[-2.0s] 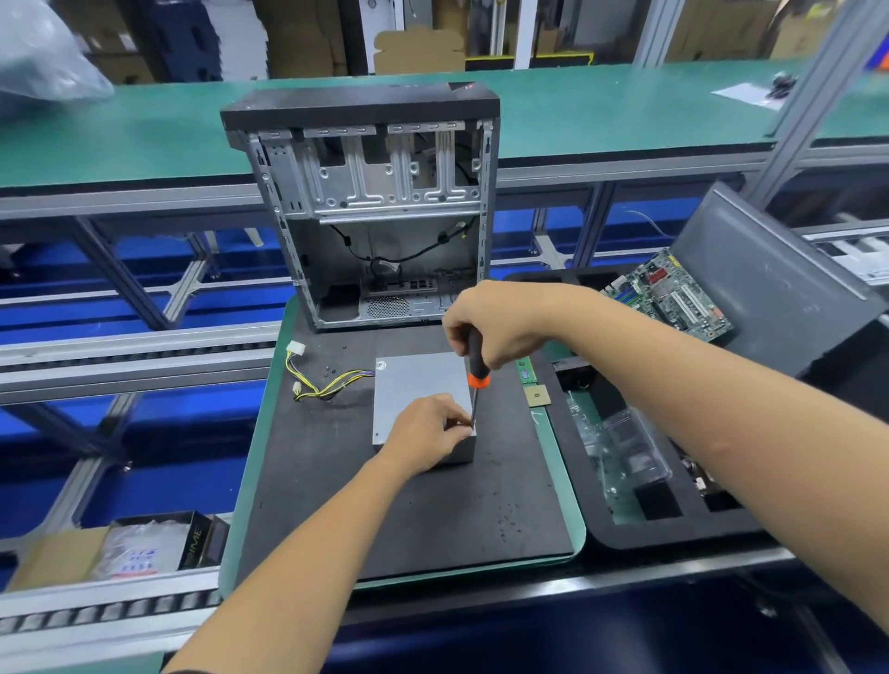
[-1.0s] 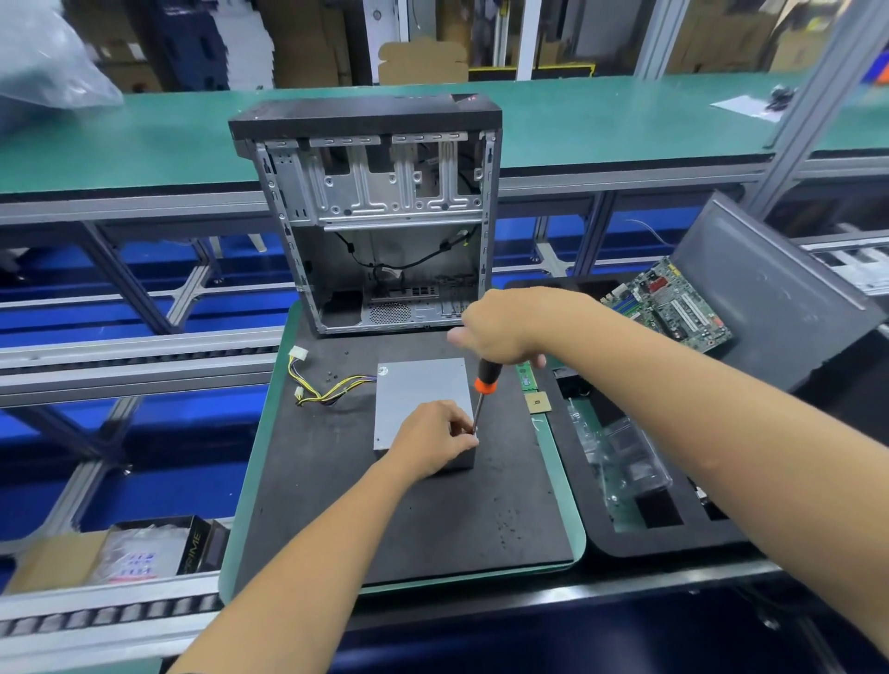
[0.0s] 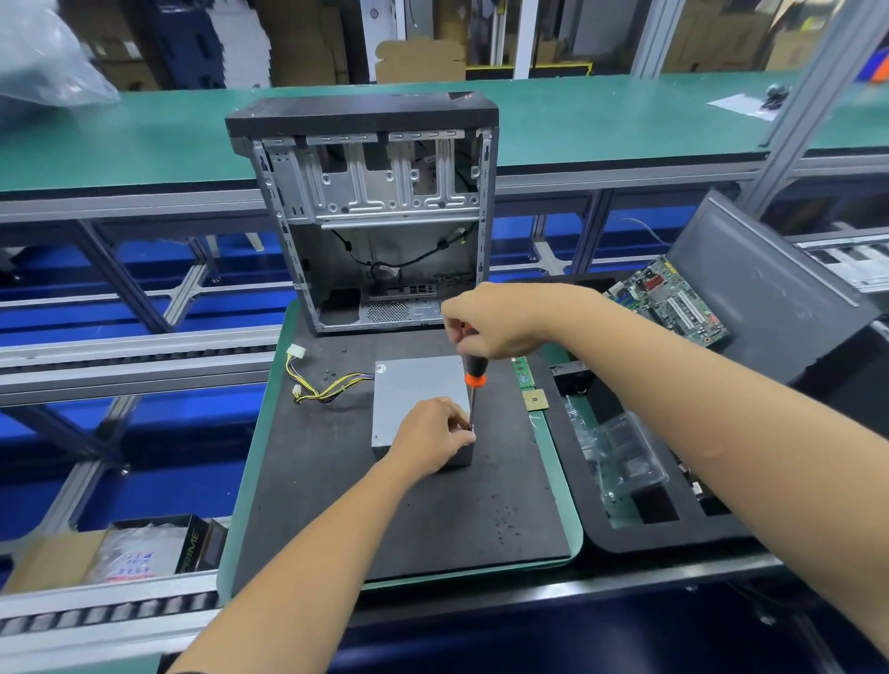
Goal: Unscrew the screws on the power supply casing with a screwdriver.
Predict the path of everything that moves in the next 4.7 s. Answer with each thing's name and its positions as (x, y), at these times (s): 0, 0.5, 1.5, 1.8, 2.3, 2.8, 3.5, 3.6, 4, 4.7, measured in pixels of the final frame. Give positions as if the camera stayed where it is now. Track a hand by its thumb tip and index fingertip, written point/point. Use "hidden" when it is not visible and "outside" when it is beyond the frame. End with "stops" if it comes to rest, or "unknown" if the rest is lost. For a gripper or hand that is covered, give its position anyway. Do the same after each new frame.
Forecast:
orange and black screwdriver: (475, 378) (475, 378) (408, 323) (379, 323) (358, 329) (357, 327) (452, 337) (451, 349) (451, 364) (499, 376)
gray power supply with cables: (422, 409) (422, 409) (422, 409) (422, 409) (422, 409) (422, 409) (422, 409) (426, 408) (424, 411) (455, 416)
left hand: (471, 434)/(468, 433) (471, 430)/(467, 430) (344, 372)/(339, 364) (307, 366)/(312, 362) (309, 356)/(319, 360) (313, 357)/(324, 359) (424, 394)/(407, 370) (445, 427)/(418, 381) (423, 443)/(415, 389) (391, 418)/(423, 388)
right hand: (463, 340)/(467, 339) (470, 349)/(463, 347) (415, 316)/(420, 308) (394, 338)/(395, 338) (359, 342)/(368, 333) (359, 339)/(369, 336) (456, 350)/(460, 354) (460, 362)/(461, 367) (447, 371)/(452, 366) (499, 410)/(515, 403)

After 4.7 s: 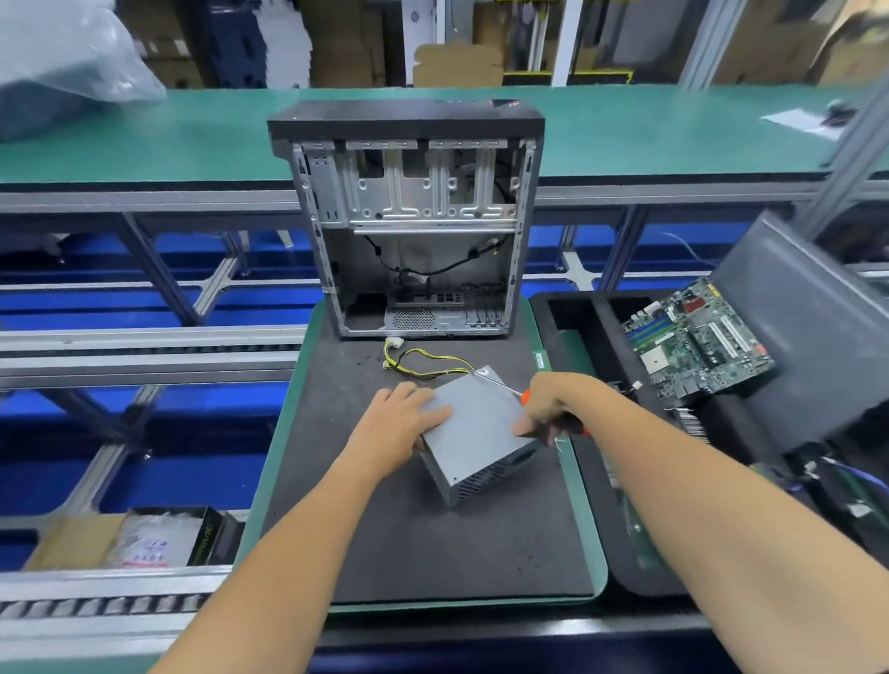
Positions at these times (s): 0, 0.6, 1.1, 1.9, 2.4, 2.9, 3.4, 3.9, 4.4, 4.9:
orange and black screwdriver: (528, 397) (531, 404) (535, 406) (418, 340) (415, 350) (416, 368) stops
left hand: (413, 433)/(448, 404) (466, 506)/(412, 398) (465, 507)/(434, 403) (356, 368)/(364, 370) (348, 336)/(355, 338) (396, 357)/(412, 344) (368, 360)/(373, 364) (399, 345)/(424, 335) (397, 344)/(417, 331) (408, 340)/(408, 343)
right hand: (526, 432)/(543, 427) (512, 432)/(538, 413) (512, 434)/(539, 417) (410, 353)/(423, 355) (412, 371)/(397, 376) (417, 385)/(403, 392) stops

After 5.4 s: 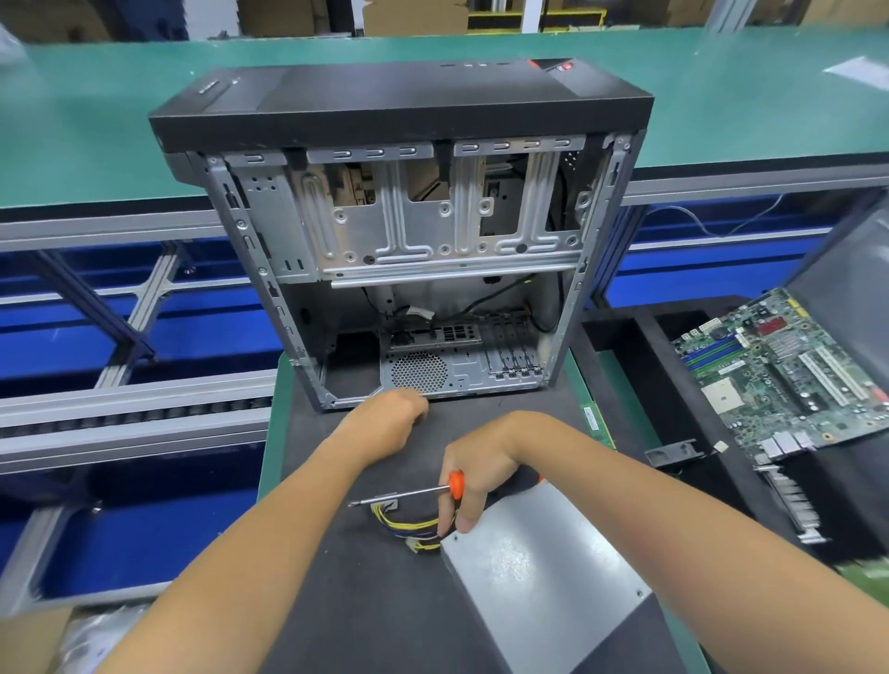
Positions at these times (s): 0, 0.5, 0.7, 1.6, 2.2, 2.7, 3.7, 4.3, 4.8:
orange and black screwdriver: (456, 485) (455, 484) (456, 484) (456, 484) (537, 450) (607, 532) (631, 600) (652, 507) (590, 455)
gray power supply with cables: (545, 578) (545, 578) (545, 578) (545, 578) (545, 578) (547, 581) (544, 588) (546, 545) (544, 534)
left hand: (401, 413)/(414, 417) (328, 461)/(335, 457) (327, 449)/(333, 447) (349, 457)/(354, 456) (368, 498)/(372, 480) outside/(480, 561) outside/(495, 552) (504, 520)/(476, 485) (502, 483)/(469, 448)
right hand: (459, 524)/(438, 522) (460, 530)/(440, 528) (460, 530)/(439, 528) (458, 526)/(438, 522) (540, 458)/(551, 484) (598, 565)/(600, 532) outside/(636, 592) (588, 507)/(644, 538) (626, 490)/(584, 448)

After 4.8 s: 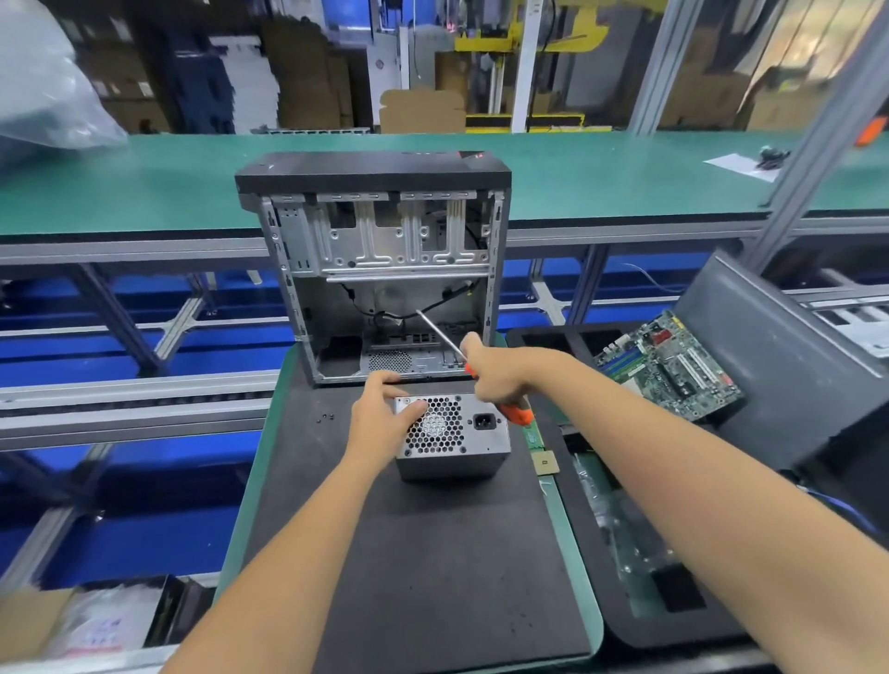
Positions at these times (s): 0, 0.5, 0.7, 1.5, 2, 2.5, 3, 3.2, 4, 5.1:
orange and black screwdriver: (472, 368) (442, 368) (443, 369) (413, 356) (410, 352) stops
left hand: (424, 397)/(404, 376) (407, 402)/(396, 392) (402, 403)/(405, 388) (408, 396)/(409, 397) (404, 395)/(409, 392) (406, 396)/(409, 395) (406, 396)/(407, 398) stops
right hand: (492, 388)/(470, 366) (444, 372)/(440, 366) (450, 369)/(450, 368) (393, 333)/(417, 330) (418, 350)/(405, 341) (382, 329)/(387, 317) (385, 304)/(407, 310) (411, 327)/(396, 310) (363, 309)/(394, 312) (400, 338)/(390, 323)

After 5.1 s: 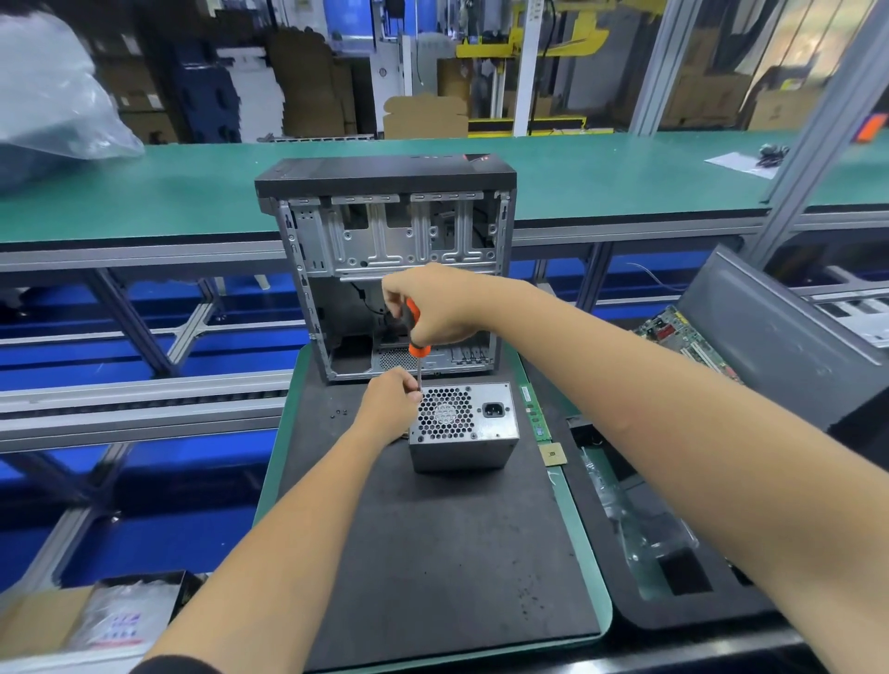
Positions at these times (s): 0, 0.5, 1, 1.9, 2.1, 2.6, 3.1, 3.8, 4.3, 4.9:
orange and black screwdriver: (420, 347) (431, 345) (437, 343) (450, 363) (453, 360) (399, 365) (393, 378) (394, 374) (448, 331) (486, 337)
left hand: (412, 392)/(414, 393) (415, 389)/(416, 387) (415, 386)/(422, 395) (388, 376)/(391, 382) (336, 401)/(354, 399) (311, 426)/(325, 428) (313, 427)/(327, 430) (304, 407)/(314, 397) (414, 371)/(418, 372) (464, 385)/(467, 386)
right hand: (415, 329)/(405, 316) (410, 308)/(437, 312) (425, 301)/(443, 306) (450, 346)/(462, 340) (451, 338)/(469, 345) (416, 382)/(412, 375) (416, 388)/(413, 389) (415, 381)/(416, 379) (448, 314)/(457, 312) (479, 307)/(493, 306)

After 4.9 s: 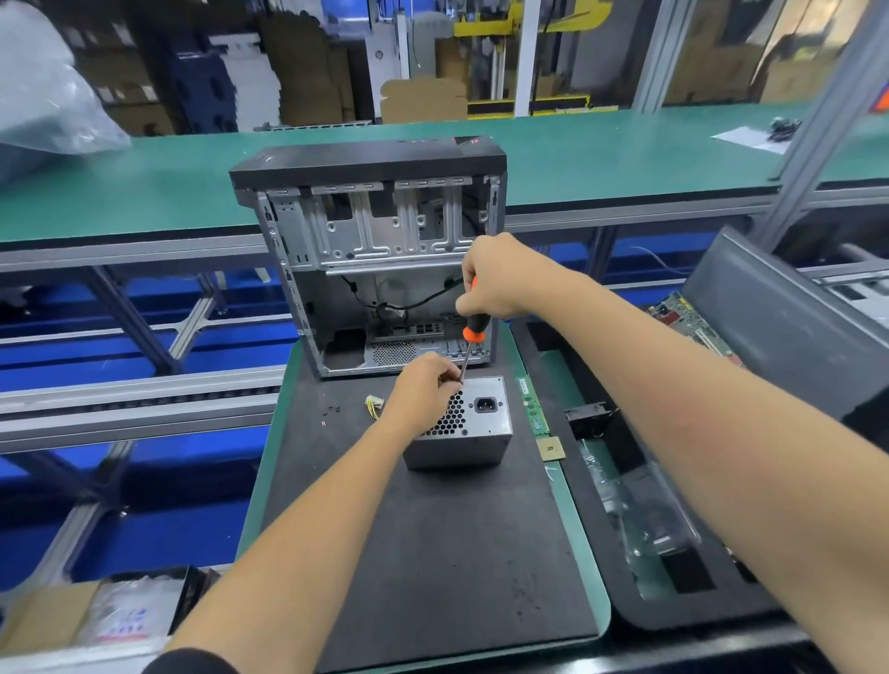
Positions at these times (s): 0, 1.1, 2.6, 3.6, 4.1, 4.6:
orange and black screwdriver: (474, 332) (469, 331) (461, 331) stops
right hand: (465, 301)/(481, 299) (469, 284)/(471, 289) (453, 309)/(450, 307) (460, 314)/(438, 297) (465, 306)/(442, 305) (463, 315)/(446, 301)

